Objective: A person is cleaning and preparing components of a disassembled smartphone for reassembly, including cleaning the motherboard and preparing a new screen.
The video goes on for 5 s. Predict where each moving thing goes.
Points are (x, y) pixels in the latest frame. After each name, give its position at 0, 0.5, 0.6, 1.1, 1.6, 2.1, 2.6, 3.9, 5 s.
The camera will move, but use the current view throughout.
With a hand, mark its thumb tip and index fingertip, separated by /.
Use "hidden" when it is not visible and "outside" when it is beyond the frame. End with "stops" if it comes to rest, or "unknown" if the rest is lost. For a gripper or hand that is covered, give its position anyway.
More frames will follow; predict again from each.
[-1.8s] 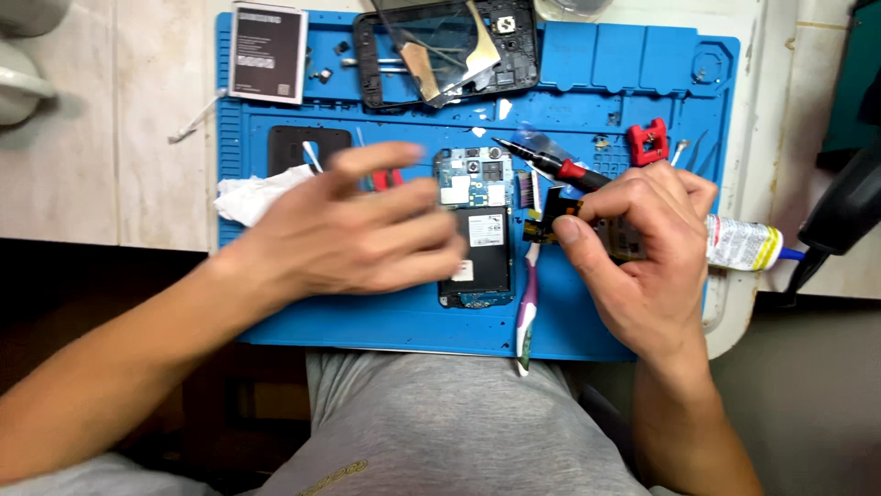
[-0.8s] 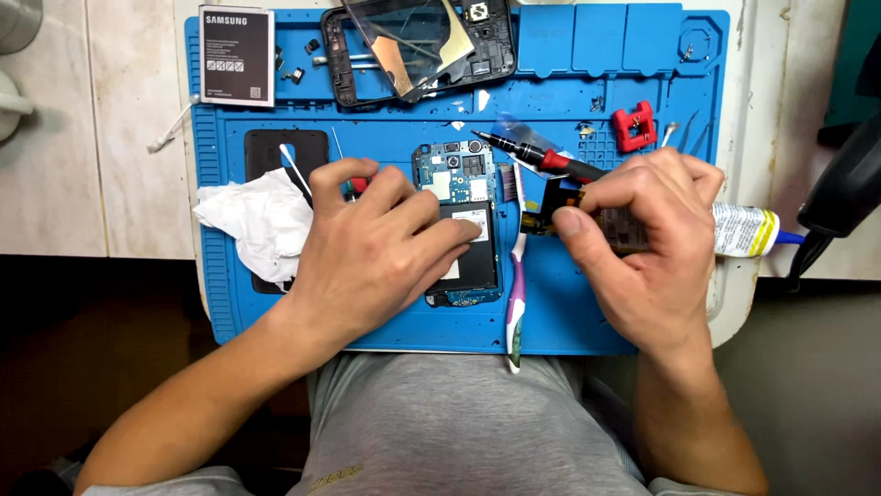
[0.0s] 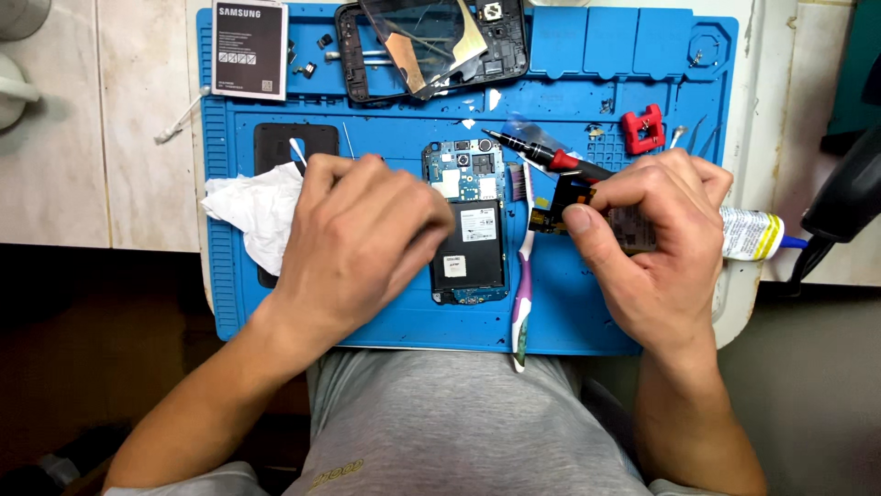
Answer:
black tweezers: hidden hidden hidden hidden hidden hidden hidden (390, 224) (373, 217)
left hand: (444, 210)/(431, 228) (483, 196)/(478, 230) (495, 199)/(474, 233) (455, 206)/(458, 211) (484, 201)/(482, 220) (486, 194)/(491, 223) (489, 198)/(498, 220) (410, 228)/(350, 190) (398, 196)/(379, 186)
right hand: (570, 206)/(592, 222) (570, 207)/(593, 219) (570, 204)/(593, 219) (570, 205)/(592, 221) (569, 205)/(591, 221) (569, 205)/(591, 218) (571, 203)/(593, 218) (555, 209)/(579, 222) (552, 211)/(577, 226)

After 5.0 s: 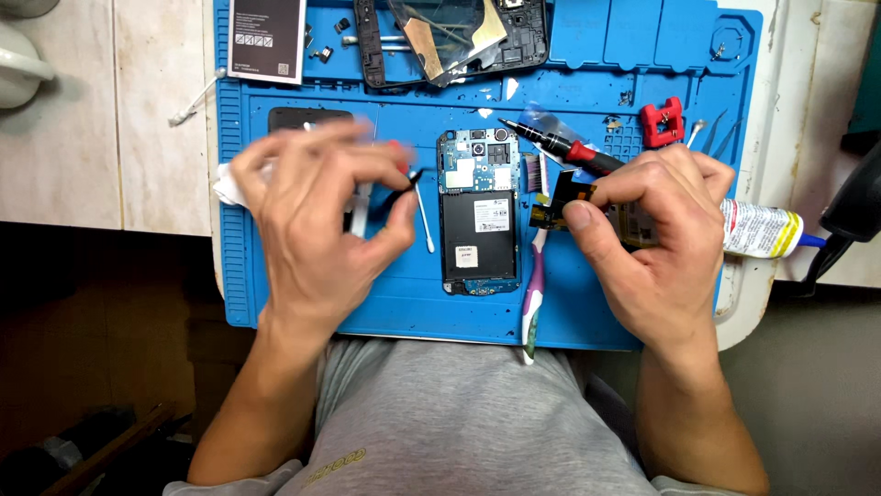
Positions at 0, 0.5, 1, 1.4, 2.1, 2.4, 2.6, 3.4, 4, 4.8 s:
black tweezers: (388, 204) (425, 215) (460, 226) (461, 224) (391, 198) (361, 187) (333, 139) hidden hidden hidden
left hand: (414, 184)/(395, 173) (457, 232)/(463, 227) (469, 211)/(462, 210) (465, 212)/(461, 210) (465, 209)/(463, 211) (418, 167)/(411, 156) (378, 116)/(371, 116) (445, 79)/(433, 84) (440, 92)/(438, 83) (401, 183)/(395, 174)

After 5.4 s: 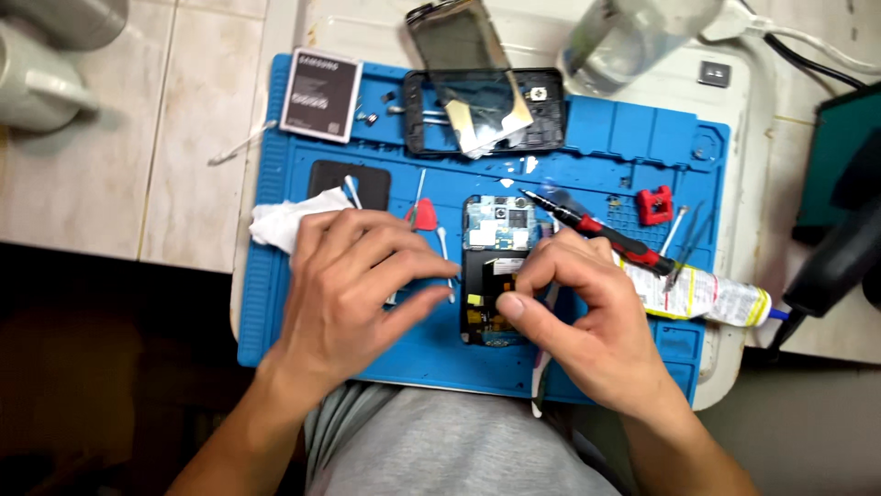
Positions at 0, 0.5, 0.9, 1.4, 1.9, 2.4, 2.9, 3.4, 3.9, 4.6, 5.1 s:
phone chassis with blue motherboard: (497, 269) (497, 269) (497, 269) (496, 269) (500, 272) (512, 282) (506, 276) (516, 271) (537, 281) (582, 317) (564, 322)
orange and black flex cable: (497, 303) (492, 284) (439, 255) (431, 243) (430, 239) (490, 303) (501, 310) (522, 330) (523, 355) (504, 295) (522, 293)
left hand: (456, 283)/(451, 270) (473, 315)/(463, 288) (417, 261)/(409, 264) (411, 250)/(399, 266) (408, 249)/(396, 262) (454, 311)/(449, 321) (474, 310)/(463, 326) (497, 339)/(478, 346) (493, 362)/(476, 365) (484, 304)/(457, 318) (511, 322)/(494, 312)
right hand: (501, 295)/(528, 313) (509, 278)/(519, 298) (507, 284)/(530, 253) (466, 346)/(494, 319) (471, 333)/(492, 333) (491, 363)/(509, 340) (474, 369)/(501, 344) (546, 292)/(582, 231) (568, 284)/(607, 195) (625, 319)/(509, 223) (592, 314)/(502, 234)

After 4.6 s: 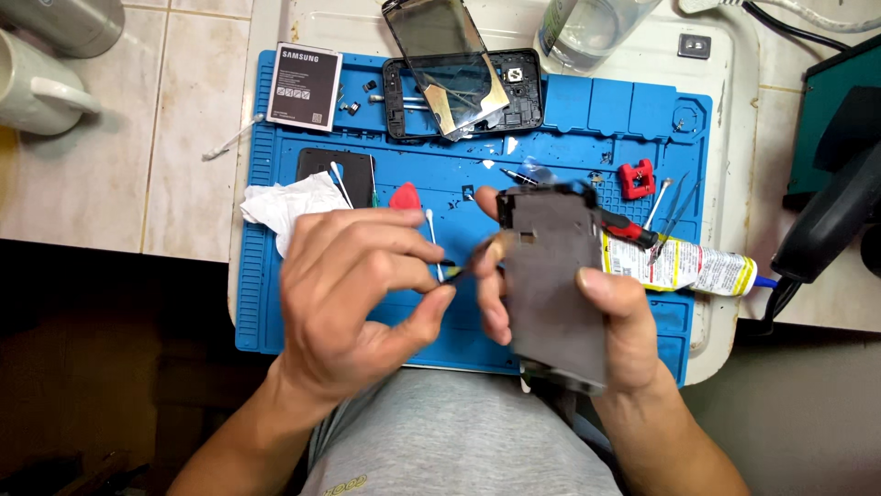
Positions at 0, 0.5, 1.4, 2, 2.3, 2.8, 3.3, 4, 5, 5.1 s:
phone chassis with blue motherboard: (553, 287) (541, 295) (534, 293) (523, 297) (521, 298) (515, 301) (515, 305) (516, 306) (507, 312) (507, 313)
orange and black flex cable: (471, 265) (488, 263) (491, 262) (510, 249) (507, 248) (498, 249) (511, 260) stops
left hand: (451, 274)/(427, 289) (479, 290)/(461, 282) (486, 286)/(489, 256) (499, 267)/(510, 248) (497, 264)/(513, 251) (495, 257)/(506, 249) (482, 317)/(503, 270) (479, 352)/(510, 271) (499, 274)/(493, 249) (503, 273)/(500, 245)
right hand: (582, 279)/(481, 199) (556, 280)/(477, 213) (602, 226)/(476, 215) (569, 236)/(470, 224) (562, 237)/(468, 215) (593, 263)/(458, 229) (578, 266)/(464, 241) (593, 251)/(458, 249) (576, 250)/(452, 264) (576, 251)/(452, 276)

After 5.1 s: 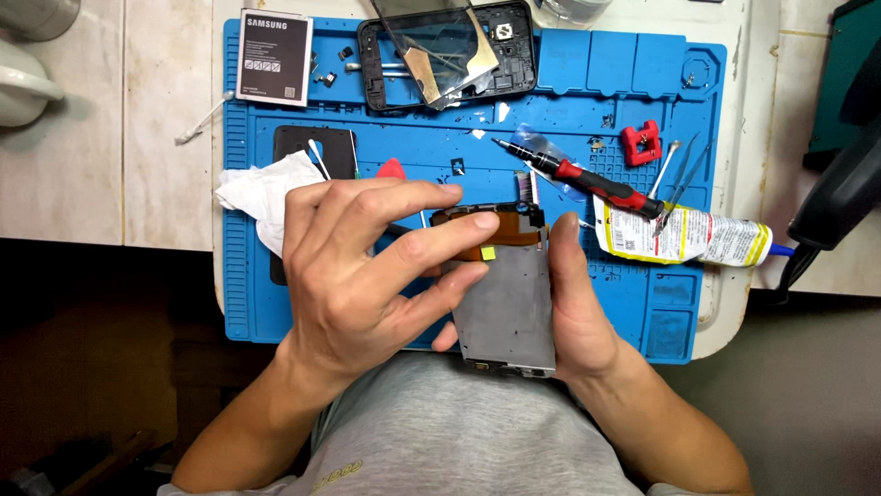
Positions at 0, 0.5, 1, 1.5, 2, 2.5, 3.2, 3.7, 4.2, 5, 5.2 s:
phone chassis with blue motherboard: (500, 291) (499, 291) (494, 295) (485, 302) (483, 304) (478, 308) (480, 311) (486, 305) (482, 303) (494, 300) (495, 301)
orange and black flex cable: (496, 231) (495, 234) (489, 241) (477, 250) (471, 262) (468, 268) (460, 278) (472, 264) (467, 264) (480, 257) (480, 257)
left hand: (490, 248)/(484, 218) (484, 248)/(482, 221) (473, 243)/(468, 226) (463, 257)/(444, 223) (438, 245)/(430, 211) (452, 245)/(449, 241) (410, 195)/(408, 213) (442, 241)/(430, 207) (424, 231)/(410, 245) (414, 247)/(414, 210) (466, 275)/(428, 219)
right hand: (573, 221)/(441, 253) (575, 225)/(444, 249) (512, 254)/(453, 233) (499, 252)/(453, 264) (492, 252)/(441, 260) (485, 260)/(455, 266) (479, 260)/(439, 272) (496, 249)/(445, 259) (492, 251)/(448, 255) (504, 247)/(459, 247) (506, 248)/(466, 246)

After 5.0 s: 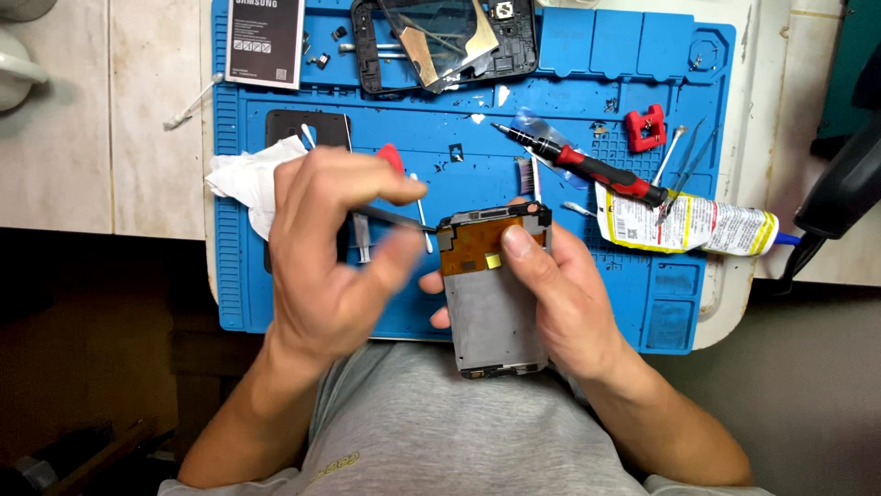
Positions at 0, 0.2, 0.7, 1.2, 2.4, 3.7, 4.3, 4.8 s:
phone chassis with blue motherboard: (496, 289) (496, 290) (487, 280) (474, 261) (499, 269) (495, 292) (501, 300) (502, 297)
orange and black flex cable: (480, 245) (481, 245) (474, 227) hidden hidden hidden hidden hidden
left hand: (413, 234)/(413, 197) (466, 264)/(428, 206) (439, 235)/(425, 215) (441, 223)/(421, 225) (437, 244)/(444, 233) (442, 258)/(442, 245) (444, 271)/(449, 256) (437, 262)/(453, 257)
right hand: (506, 235)/(459, 235) (508, 236)/(467, 234) (548, 240)/(466, 230) (516, 308)/(447, 201) (540, 251)/(538, 158) (520, 267)/(538, 256) (553, 250)/(566, 270) (549, 244)/(558, 252)

